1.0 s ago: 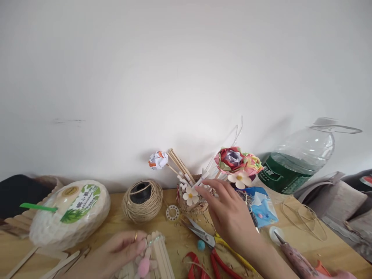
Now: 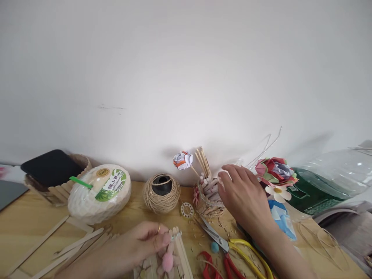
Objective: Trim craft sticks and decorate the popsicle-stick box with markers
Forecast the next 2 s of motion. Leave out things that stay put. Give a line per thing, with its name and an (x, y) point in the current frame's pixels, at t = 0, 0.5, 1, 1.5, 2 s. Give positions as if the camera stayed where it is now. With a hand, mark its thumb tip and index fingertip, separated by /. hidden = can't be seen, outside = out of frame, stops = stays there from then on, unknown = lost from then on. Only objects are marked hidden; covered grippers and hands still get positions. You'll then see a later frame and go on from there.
right hand: (220, 181)/(214, 176) (209, 185)/(209, 181) (216, 184)/(217, 186) (212, 182)/(204, 183) (218, 169)/(214, 176)

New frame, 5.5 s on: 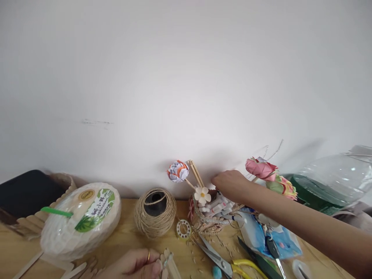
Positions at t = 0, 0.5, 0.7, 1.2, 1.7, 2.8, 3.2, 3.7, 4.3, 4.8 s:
white marker with green tip: hidden hidden (248, 240) outside hidden hidden hidden hidden hidden outside
white marker cap: hidden hidden (208, 232) outside hidden hidden hidden hidden hidden hidden
right hand: (226, 188)/(221, 192) (240, 188)/(223, 191) (313, 276)/(275, 242) unknown

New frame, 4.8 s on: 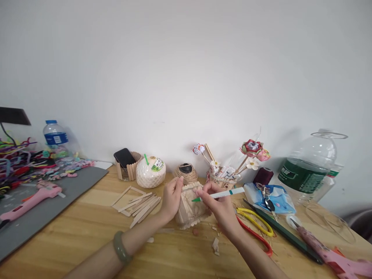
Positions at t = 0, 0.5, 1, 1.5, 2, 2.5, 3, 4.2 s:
popsicle-stick box with pink pom-pom: (191, 206) (188, 203) (188, 201) (188, 201) (188, 200) (187, 200) (185, 200) (183, 200)
white marker with green tip: (220, 195) (223, 217) (219, 226) (219, 226) (221, 224) (217, 227) stops
right hand: (197, 190)/(203, 198) (197, 201)/(208, 214) (192, 211)/(202, 223) (193, 211)/(203, 224) (193, 210)/(204, 224) (190, 211)/(200, 225) (191, 209)/(200, 223) (189, 212)/(198, 224)

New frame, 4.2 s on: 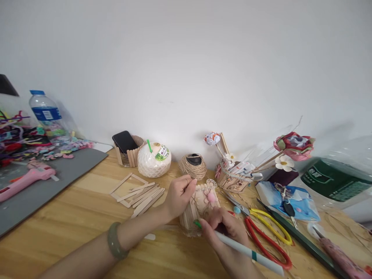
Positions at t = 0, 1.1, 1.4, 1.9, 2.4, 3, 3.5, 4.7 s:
white marker with green tip: (238, 246) (247, 242) (244, 246) (241, 247) (242, 245) (254, 221) (248, 236) (249, 233)
right hand: (202, 219)/(214, 237) (208, 216)/(222, 235) (207, 218)/(221, 236) (205, 218)/(218, 238) (204, 219)/(218, 238) (219, 201)/(230, 220) (212, 215)/(225, 231) (215, 209)/(227, 226)

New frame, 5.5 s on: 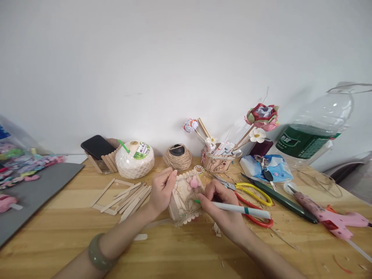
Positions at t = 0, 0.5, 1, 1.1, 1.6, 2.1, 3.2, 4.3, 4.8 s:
white marker with green tip: (232, 208) (231, 208) (231, 207) (232, 208) (231, 208) (230, 210) (229, 215) (227, 215) (230, 207)
right hand: (198, 194)/(212, 205) (198, 195)/(212, 205) (198, 196)/(211, 206) (198, 196)/(212, 207) (198, 196)/(211, 206) (197, 200)/(211, 209) (194, 203)/(209, 214) (193, 207)/(207, 215) (198, 195)/(210, 205)

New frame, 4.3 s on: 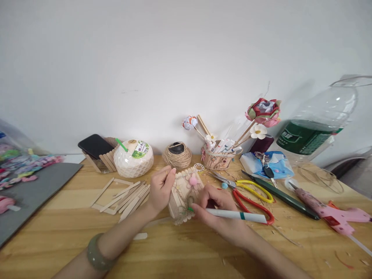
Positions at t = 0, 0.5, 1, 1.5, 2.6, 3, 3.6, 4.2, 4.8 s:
white marker with green tip: (228, 214) (231, 206) (230, 201) (229, 203) (226, 211) (228, 212) (231, 217) (224, 217) (230, 217)
right hand: (193, 206)/(207, 214) (198, 193)/(210, 203) (199, 188)/(210, 197) (197, 189)/(208, 198) (194, 199)/(205, 209) (194, 201)/(209, 211) (194, 199)/(208, 214) (189, 199)/(203, 212) (194, 200)/(210, 214)

